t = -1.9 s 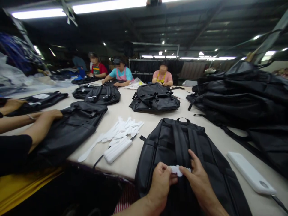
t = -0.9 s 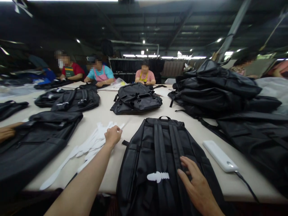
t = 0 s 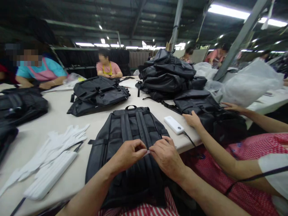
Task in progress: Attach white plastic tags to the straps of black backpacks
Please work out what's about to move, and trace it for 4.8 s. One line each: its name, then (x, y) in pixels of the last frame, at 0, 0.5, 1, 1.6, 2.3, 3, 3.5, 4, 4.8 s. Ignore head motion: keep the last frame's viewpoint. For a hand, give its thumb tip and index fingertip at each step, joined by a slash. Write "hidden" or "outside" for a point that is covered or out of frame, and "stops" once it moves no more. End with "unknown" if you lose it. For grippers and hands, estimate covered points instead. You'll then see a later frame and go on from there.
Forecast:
white plastic tag: (148, 152) (173, 142) (170, 142) (172, 136) (147, 146) (147, 138) (148, 138) (147, 134) (147, 137)
left hand: (145, 149)/(145, 151) (146, 176)/(145, 173) (151, 167)/(144, 160) (150, 143)/(148, 137) (136, 125)/(136, 124) (141, 146)/(144, 147) (144, 150)/(145, 151) (141, 152)/(143, 153) (141, 152)/(145, 152)
right hand: (153, 151)/(149, 151) (177, 145)/(176, 141) (172, 143)/(167, 141) (173, 141)/(165, 137) (149, 152)/(149, 151) (146, 139)/(146, 140) (146, 137)/(145, 138) (148, 137)/(148, 137) (146, 141)/(146, 141)

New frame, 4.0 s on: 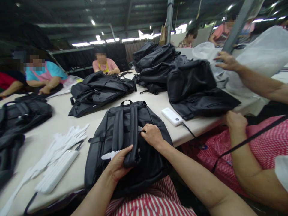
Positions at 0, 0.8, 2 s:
white plastic tag: (141, 129) (141, 132) (154, 133)
right hand: (142, 132)/(143, 132) (140, 137)/(140, 136) (155, 147)/(157, 140)

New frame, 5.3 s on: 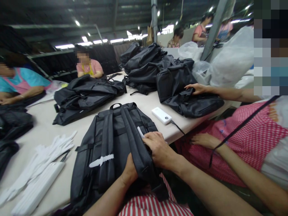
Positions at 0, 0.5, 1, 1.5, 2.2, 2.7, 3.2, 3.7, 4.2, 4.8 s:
white plastic tag: (141, 133) (159, 136) (147, 140) (145, 148) (152, 137) (152, 137) (140, 141) (144, 133) (154, 131) (143, 145)
left hand: (147, 152)/(146, 148) (138, 146)/(140, 144) (146, 156)/(145, 147) (136, 152)/(145, 151) (134, 154)/(138, 156) (133, 154)/(138, 157) (131, 156)/(138, 160) (136, 158)/(141, 156) (134, 159)/(136, 154) (130, 157)/(131, 150)
right hand: (145, 153)/(142, 144) (162, 146)/(155, 144) (148, 152)/(148, 151) (147, 150)/(147, 150) (154, 143)/(154, 144) (153, 145)/(152, 144) (145, 149)/(145, 149) (148, 138)/(145, 139) (151, 140)/(150, 141) (139, 147)/(139, 144)

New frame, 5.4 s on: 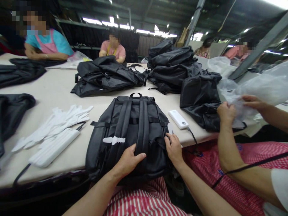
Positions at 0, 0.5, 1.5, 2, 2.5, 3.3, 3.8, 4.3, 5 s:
black backpack: (130, 137) (122, 137) stops
white plastic tag: (171, 131) (163, 127) (147, 146) (148, 145) (150, 146) (147, 146) (157, 147) (152, 142) (146, 151)
left hand: (147, 153)/(147, 145) (137, 153)/(137, 145) (137, 147)/(141, 150) (137, 142)/(138, 143) (138, 144)/(144, 146) (142, 146)/(143, 146) (140, 147)/(142, 145) (139, 146)/(141, 145) (136, 144)/(138, 147)
right hand: (167, 136)/(166, 132) (161, 133)/(157, 130) (141, 136)/(142, 140) (139, 139)/(141, 139) (141, 140)/(142, 141) (142, 140)/(143, 135) (152, 143)/(150, 133) (154, 145)/(151, 140) (146, 151)/(146, 158)

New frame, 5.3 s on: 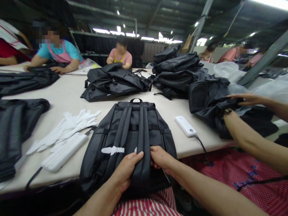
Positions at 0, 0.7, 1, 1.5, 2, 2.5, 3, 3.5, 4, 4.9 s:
white plastic tag: (152, 158) (137, 151) (135, 148) (153, 152) (153, 149) (141, 149) (140, 148) (138, 149) (138, 149) (141, 148)
left hand: (145, 152)/(150, 157) (144, 153)/(146, 152) (145, 153)/(146, 152) (146, 153)/(146, 151) (146, 152)/(146, 149) (148, 153)/(145, 148) (141, 150)/(141, 156) (138, 150)/(137, 152) (139, 151)/(140, 151) (140, 150)/(138, 149)
right hand: (147, 153)/(143, 156) (150, 157)/(147, 160) (147, 154)/(143, 157) (163, 161)/(153, 149) (162, 163)/(155, 147) (147, 149)/(144, 153) (144, 147)/(142, 150) (143, 147)/(142, 149) (141, 147)/(142, 149) (146, 149)/(143, 146)

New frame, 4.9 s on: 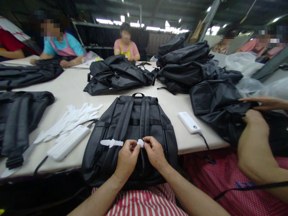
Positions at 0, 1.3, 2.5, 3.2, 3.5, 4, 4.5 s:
left hand: (139, 144)/(137, 143) (138, 144)/(138, 148) (140, 142)/(138, 145) (139, 142)/(139, 145) (145, 144)/(143, 142) (142, 143)/(139, 138) (143, 142)/(141, 139)
right hand: (146, 144)/(142, 141) (147, 144)/(146, 148) (149, 143)/(149, 148) (149, 143)/(149, 144) (152, 139)/(153, 133) (149, 133)/(150, 124) (147, 144)/(147, 129)

